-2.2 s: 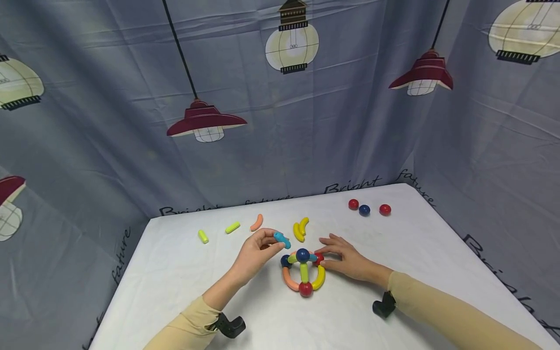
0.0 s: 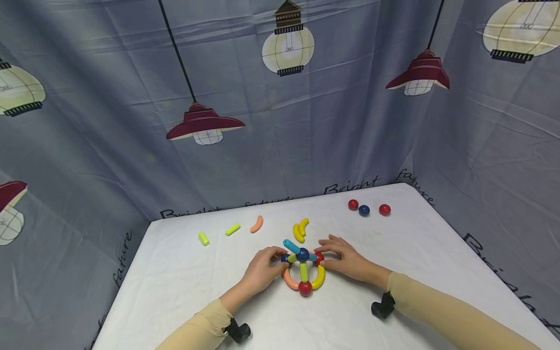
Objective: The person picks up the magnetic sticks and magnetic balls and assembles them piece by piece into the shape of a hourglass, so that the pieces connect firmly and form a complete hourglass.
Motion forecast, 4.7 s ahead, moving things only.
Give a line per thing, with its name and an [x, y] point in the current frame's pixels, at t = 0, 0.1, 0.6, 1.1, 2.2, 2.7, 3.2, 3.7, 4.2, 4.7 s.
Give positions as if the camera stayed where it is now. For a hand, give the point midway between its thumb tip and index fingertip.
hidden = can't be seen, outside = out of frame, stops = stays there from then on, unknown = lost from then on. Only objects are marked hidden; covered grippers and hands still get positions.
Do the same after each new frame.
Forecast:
blue straight magnetic stick: [291, 246] [290, 245] [284, 242] [288, 243] [316, 241] stops
lime green straight magnetic stick: [204, 239] [204, 239] [204, 239] [204, 239] [204, 239] [204, 239] [205, 241] [200, 237] [201, 238] [216, 226]
left hand: [292, 260] [290, 258] [283, 270] [284, 280] [299, 251] [242, 233] [200, 236] [200, 241] [201, 243] [220, 229]
right hand: [322, 259] [322, 260] [321, 269] [320, 280] [332, 264] stops

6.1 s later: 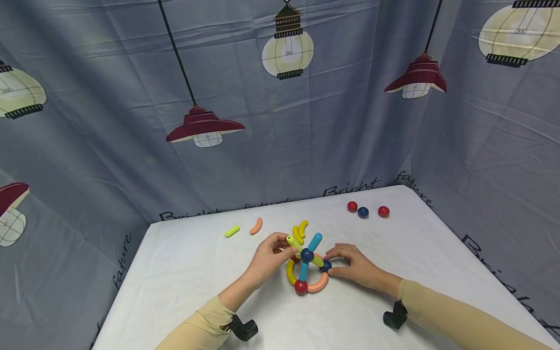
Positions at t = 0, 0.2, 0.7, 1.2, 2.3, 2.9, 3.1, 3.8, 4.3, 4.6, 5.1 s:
red magnetic ball: [383, 211] [383, 211] [383, 211] [383, 211] [383, 211] [383, 211] [383, 211] [380, 213] [380, 215] [384, 210] [341, 204]
left hand: [299, 246] [300, 246] [303, 248] [307, 254] [305, 260] [305, 259] [305, 259] [304, 259] [304, 258] [303, 257] [299, 250]

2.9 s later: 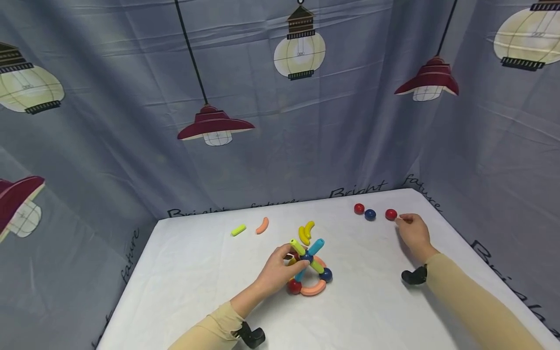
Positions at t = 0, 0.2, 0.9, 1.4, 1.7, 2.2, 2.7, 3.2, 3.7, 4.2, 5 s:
red magnetic ball: [391, 215] [391, 215] [388, 215] [388, 217] [392, 213] [349, 205] [308, 219] [294, 227] [289, 234] stops
left hand: [312, 259] [312, 259] [311, 259] [311, 259] [310, 257] [307, 250] [306, 249] [305, 249] [305, 249] [308, 249] [319, 253]
right hand: [408, 219] [410, 213] [400, 213] [398, 216] [399, 212] [357, 204] [313, 216] [299, 225] [293, 232] [294, 232] [328, 210]

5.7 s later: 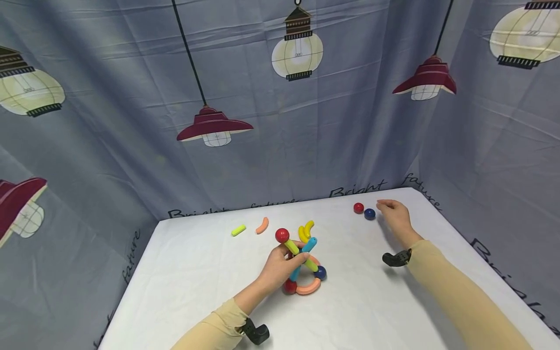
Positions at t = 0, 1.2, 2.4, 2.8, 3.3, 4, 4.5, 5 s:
dark blue magnetic ball: [369, 214] [367, 216] [370, 211] [349, 213] [320, 230] [313, 234] stops
right hand: [385, 203] [377, 213] [378, 210] [356, 213] [326, 230] [319, 234] stops

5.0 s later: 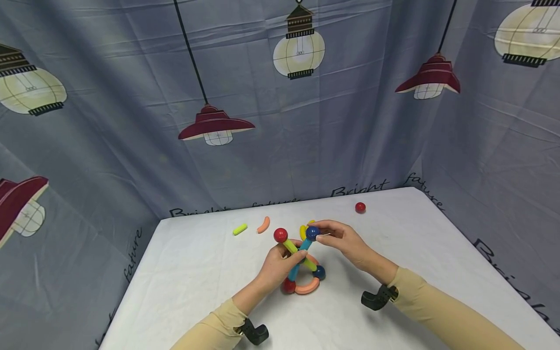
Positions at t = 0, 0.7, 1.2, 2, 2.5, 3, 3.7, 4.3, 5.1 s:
yellow curved magnetic stick: [310, 225] [310, 225] [319, 229] [334, 237] [347, 244] [350, 246] [348, 247] [339, 229] [323, 220]
right hand: [319, 231] [321, 224] [316, 228] [342, 236] [356, 242] [358, 243] [355, 249] [345, 231] [328, 218]

